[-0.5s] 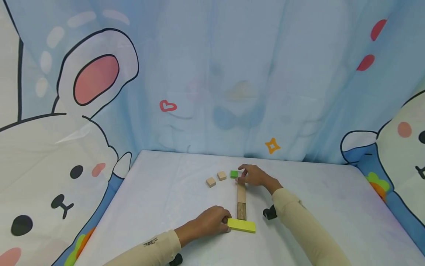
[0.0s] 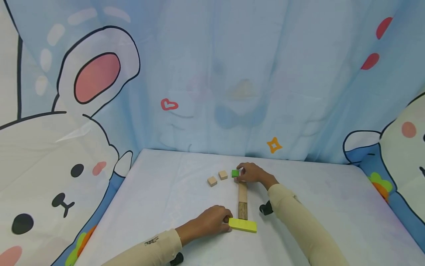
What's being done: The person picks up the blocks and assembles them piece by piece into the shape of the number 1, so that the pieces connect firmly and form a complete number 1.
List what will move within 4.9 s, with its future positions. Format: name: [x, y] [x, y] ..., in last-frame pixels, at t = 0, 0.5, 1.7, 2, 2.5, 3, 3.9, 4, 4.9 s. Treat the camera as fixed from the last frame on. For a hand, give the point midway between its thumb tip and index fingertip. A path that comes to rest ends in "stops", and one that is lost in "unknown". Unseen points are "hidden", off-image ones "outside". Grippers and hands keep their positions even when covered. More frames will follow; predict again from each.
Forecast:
green cube: [235, 174] [236, 174] [236, 172] [236, 172] [238, 173] [240, 174] [245, 173] stops
right hand: [247, 173] [246, 174] [247, 172] [248, 172] [249, 173] [252, 173] [257, 174] stops

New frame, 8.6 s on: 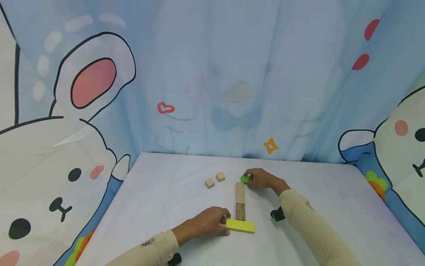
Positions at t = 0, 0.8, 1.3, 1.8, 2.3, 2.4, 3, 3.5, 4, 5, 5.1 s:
small plain wooden cube: [220, 177] [220, 177] [220, 177] [220, 177] [220, 177] [220, 177] [221, 176] [221, 176] [222, 177] [228, 174] [229, 174]
left hand: [241, 221] [235, 185] [230, 176] [229, 175] [229, 175] [229, 175] [232, 176] [232, 177] [232, 177] [240, 175] [240, 175]

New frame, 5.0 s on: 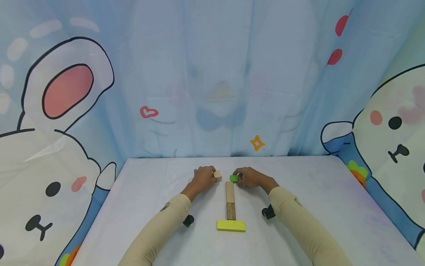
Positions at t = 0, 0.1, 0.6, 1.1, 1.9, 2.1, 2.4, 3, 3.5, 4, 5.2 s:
small plain wooden cube: [217, 174] [218, 174] [220, 174] [223, 175] [225, 177] stops

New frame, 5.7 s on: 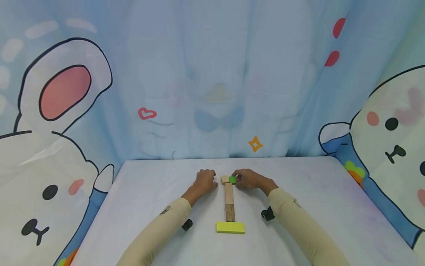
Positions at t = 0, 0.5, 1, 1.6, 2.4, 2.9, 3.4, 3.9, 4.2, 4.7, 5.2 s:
left hand: [228, 178] [225, 178] [219, 179] [213, 183] stops

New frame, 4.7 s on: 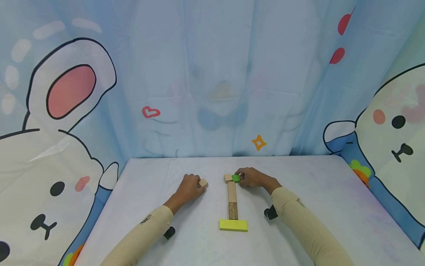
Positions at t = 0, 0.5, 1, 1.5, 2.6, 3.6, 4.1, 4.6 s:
small plain wooden cube: [203, 183] [204, 183] [206, 182] [208, 181] [212, 180] [214, 178] stops
left hand: [215, 184] [216, 183] [217, 183] [218, 182] [223, 180] [226, 179] stops

